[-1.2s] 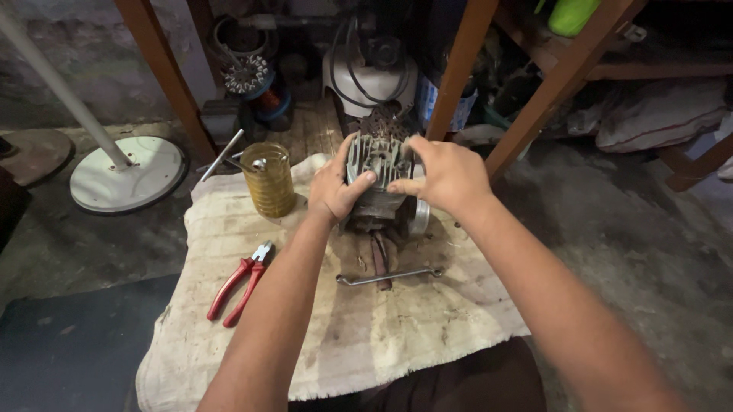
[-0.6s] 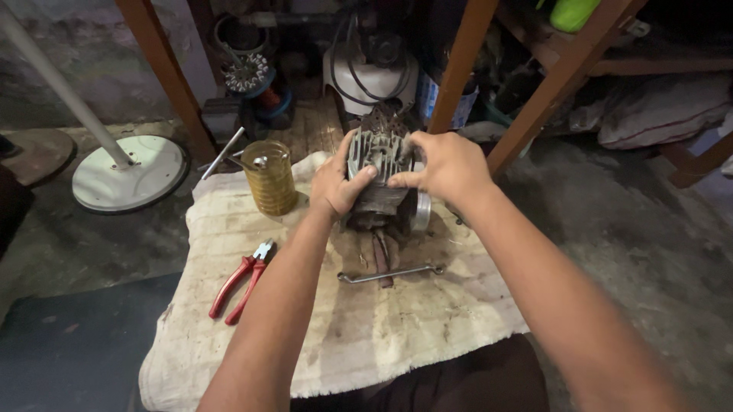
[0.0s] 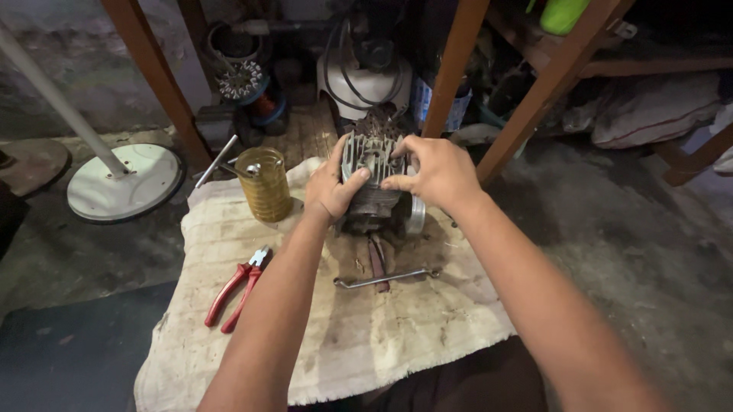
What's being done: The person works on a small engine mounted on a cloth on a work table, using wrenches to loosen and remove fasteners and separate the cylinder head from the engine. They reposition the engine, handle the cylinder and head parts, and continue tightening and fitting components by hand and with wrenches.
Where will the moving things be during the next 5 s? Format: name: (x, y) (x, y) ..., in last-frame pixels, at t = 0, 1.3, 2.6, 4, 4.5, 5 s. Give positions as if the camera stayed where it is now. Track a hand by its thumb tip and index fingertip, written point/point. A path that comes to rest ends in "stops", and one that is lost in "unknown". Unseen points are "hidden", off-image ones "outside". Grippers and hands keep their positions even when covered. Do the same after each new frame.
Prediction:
finned metal cylinder head: (374, 164) hidden (386, 157) (389, 161) (372, 166) (375, 170)
left hand: (367, 173)/(347, 133) (392, 166)/(399, 156) (400, 166)/(386, 131) (397, 177)/(397, 137) (384, 171)/(345, 120) (384, 189)/(366, 135)
right hand: (383, 193)/(401, 158) (402, 136)/(385, 132) (410, 150)/(394, 139) (410, 150)/(395, 140) (410, 154)/(396, 142) (427, 159)/(414, 154)

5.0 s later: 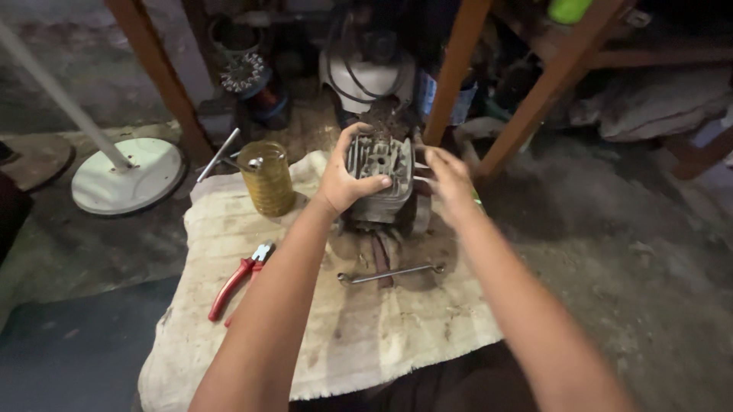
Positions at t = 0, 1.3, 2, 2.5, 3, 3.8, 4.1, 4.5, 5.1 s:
right hand: (431, 154)/(417, 149) (374, 139)/(365, 131) (373, 140)/(368, 134) (375, 137)/(369, 131) (376, 139)/(370, 129) (378, 140)/(371, 131) (377, 140)/(370, 131) (376, 140)/(373, 132) (372, 118)/(372, 130)

